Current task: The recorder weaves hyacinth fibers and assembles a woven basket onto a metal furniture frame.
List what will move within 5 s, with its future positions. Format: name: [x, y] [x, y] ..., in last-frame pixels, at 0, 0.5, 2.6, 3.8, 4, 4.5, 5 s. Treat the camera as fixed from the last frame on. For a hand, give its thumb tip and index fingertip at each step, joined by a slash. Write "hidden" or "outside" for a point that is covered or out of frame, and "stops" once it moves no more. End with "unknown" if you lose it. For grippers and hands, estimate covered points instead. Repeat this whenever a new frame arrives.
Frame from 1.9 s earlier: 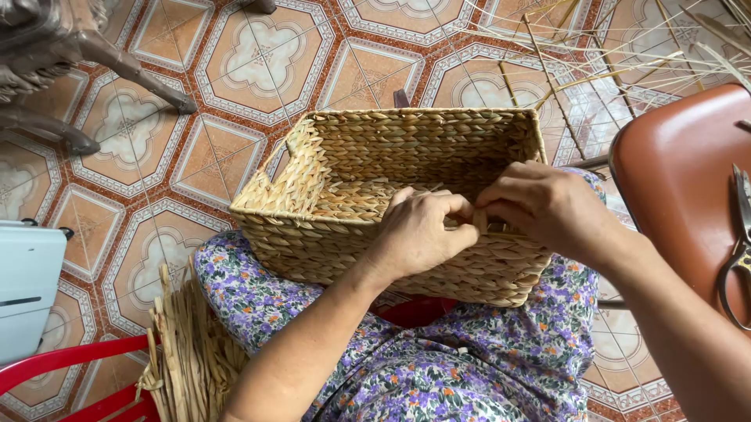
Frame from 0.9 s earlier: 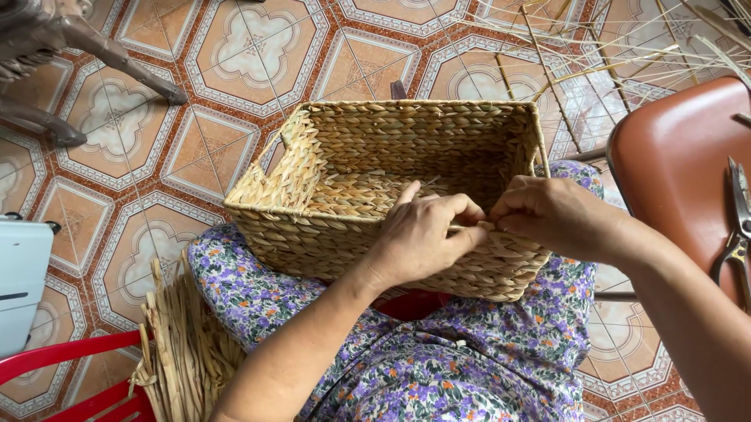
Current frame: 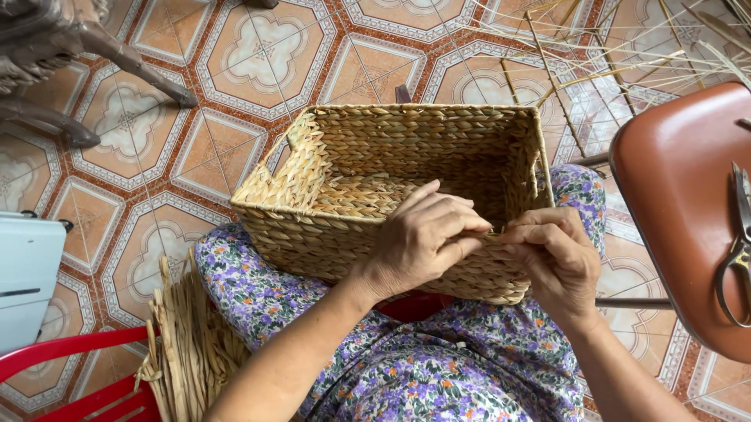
metal scissors: [742, 241] [742, 241] [742, 241] [742, 241] [742, 241] [750, 260] [684, 326]
dried hyacinth strand: hidden hidden hidden [197, 279] [304, 254] [398, 285] [428, 311]
left hand: [481, 244]/[481, 229] [486, 230]/[483, 224] [183, 314]/[182, 307] [189, 285]/[201, 274] [292, 265]/[304, 257] [400, 291]/[403, 289] [435, 307]/[436, 307]
right hand: [507, 243]/[511, 238] [504, 218]/[507, 211] unknown

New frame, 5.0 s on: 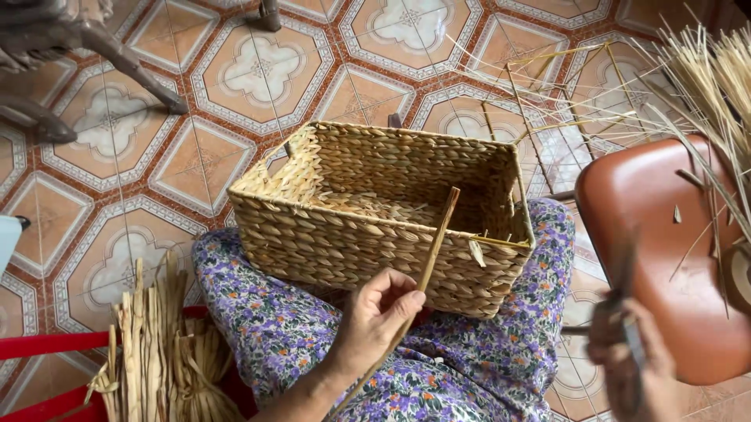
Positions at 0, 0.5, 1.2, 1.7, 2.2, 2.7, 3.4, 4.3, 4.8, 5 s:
metal scissors: [629, 326] [503, 323] [507, 375] [459, 310] [693, 258] [675, 226] stops
dried hyacinth strand: [413, 302] [475, 318] [247, 181] [289, 254] [387, 285] [497, 299] [590, 290] [562, 277] [588, 268] [594, 280]
left hand: [420, 298]/[420, 300] [473, 336]/[470, 338] [221, 182]/[240, 182] [236, 251]/[251, 239] [373, 283]/[375, 280] [461, 300]/[451, 292] [464, 238]/[465, 232] [464, 241]/[464, 237] [468, 239]/[466, 236] [473, 242]/[466, 237]
right hand: [615, 344]/[615, 317] [486, 370]/[489, 303] [528, 394]/[487, 347] [477, 364]/[439, 317] [673, 284]/[704, 276] [581, 334]/[548, 307] [549, 274]/[546, 257] [509, 259]/[514, 251] [483, 250]/[489, 239] [490, 256]/[502, 227]

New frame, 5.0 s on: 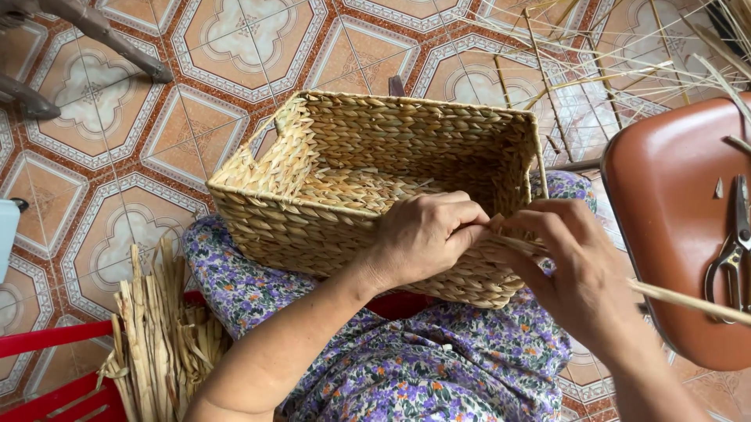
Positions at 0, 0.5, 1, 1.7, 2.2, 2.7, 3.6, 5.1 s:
woven hyacinth basket: [381, 196] [385, 200] [389, 194] [402, 193] stops
dried hyacinth strand: [634, 285] [640, 196] [543, 142] [511, 164] [506, 171] [512, 171] [497, 333] [537, 188]
left hand: [488, 236]/[480, 230] [487, 233]/[478, 233] [493, 233]/[480, 227] [496, 234]/[480, 223] [496, 237]/[478, 224] [493, 236]/[473, 235] [492, 237]/[467, 241] [496, 244]/[495, 239]
right hand: [509, 253]/[523, 220] [552, 235]/[506, 214] [546, 142]/[531, 147] [492, 220]/[480, 211] [496, 233]/[479, 227] [531, 233]/[526, 212] [541, 321]/[528, 304] [548, 199]/[529, 196]

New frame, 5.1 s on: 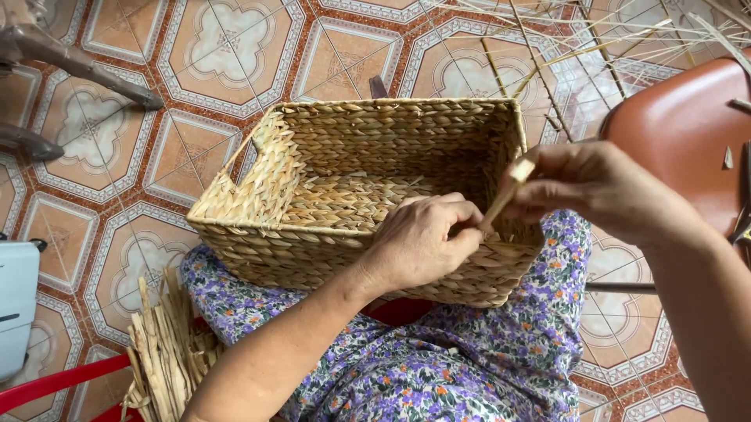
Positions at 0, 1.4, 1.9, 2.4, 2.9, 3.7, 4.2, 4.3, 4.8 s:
dried hyacinth strand: [516, 176] [500, 184] [508, 185] [510, 196] [494, 189] [519, 339] [522, 340] [552, 325] [512, 154]
left hand: [478, 239]/[478, 233] [479, 254]/[470, 237] [485, 258]/[472, 232] [475, 251]/[474, 235] [475, 233]/[466, 238] [474, 232]/[465, 237] [489, 239]/[478, 241] [488, 235]/[474, 232] [493, 250]/[474, 237]
right hand: [529, 185]/[511, 184] [504, 209]/[503, 196] [499, 222]/[496, 218] [501, 240]/[488, 231] [520, 255]/[516, 226] [500, 293]/[485, 269] [491, 313]/[483, 291] [504, 295]/[496, 273] [551, 194]/[552, 145]

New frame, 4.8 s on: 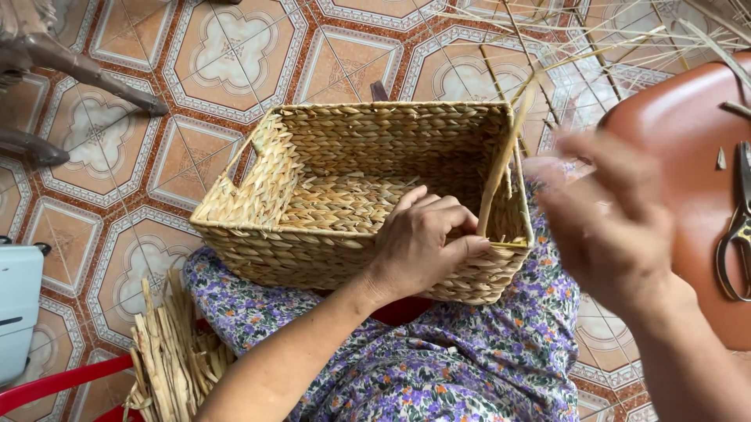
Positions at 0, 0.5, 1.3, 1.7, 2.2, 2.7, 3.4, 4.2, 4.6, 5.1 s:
dried hyacinth strand: [505, 152] [551, 224] [493, 176] [481, 194] [478, 200] [486, 256] [553, 313] [500, 187] [506, 191] [489, 209]
left hand: [487, 247]/[469, 235] [470, 235]/[470, 237] [476, 250]/[462, 240] [475, 255]/[463, 237] [477, 233]/[466, 234] [483, 232]/[465, 238] [475, 253]/[475, 242] [474, 248]/[462, 235] [480, 256]/[464, 230] [482, 252]/[469, 236]
right hand: [542, 191]/[541, 142] [513, 250]/[484, 225] [500, 205]/[494, 201] [486, 225]/[487, 219] [494, 229]/[491, 229] [493, 316]/[497, 302] [522, 292]/[518, 279] [508, 170]/[498, 151] [502, 187]/[488, 187] [488, 213]/[477, 193]

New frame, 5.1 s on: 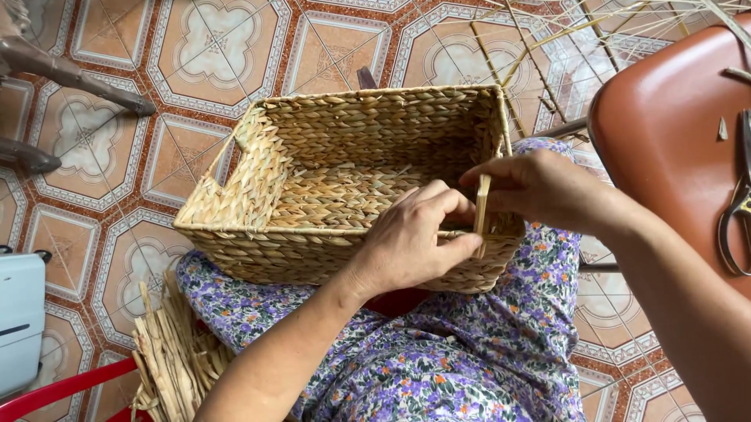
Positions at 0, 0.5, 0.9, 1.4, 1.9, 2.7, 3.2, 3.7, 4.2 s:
dried hyacinth strand: [482, 197] [487, 212] [547, 284] [557, 283] [504, 167] [492, 199] [486, 202] [522, 301] [550, 294]
left hand: [477, 242]/[463, 227] [480, 229]/[463, 228] [481, 228]/[463, 229] [471, 243]/[478, 232] [475, 228]/[475, 223] [490, 250]/[469, 223] [480, 226]/[470, 226] [478, 224]/[466, 230] [476, 243]/[481, 233]
right hand: [481, 202]/[470, 182] [488, 266]/[491, 250] [544, 278]/[537, 248] [518, 245]/[501, 226] [508, 152]/[493, 129] [500, 191]/[495, 186] [511, 248]/[502, 222] [540, 288]/[530, 264] [521, 283]/[514, 269]

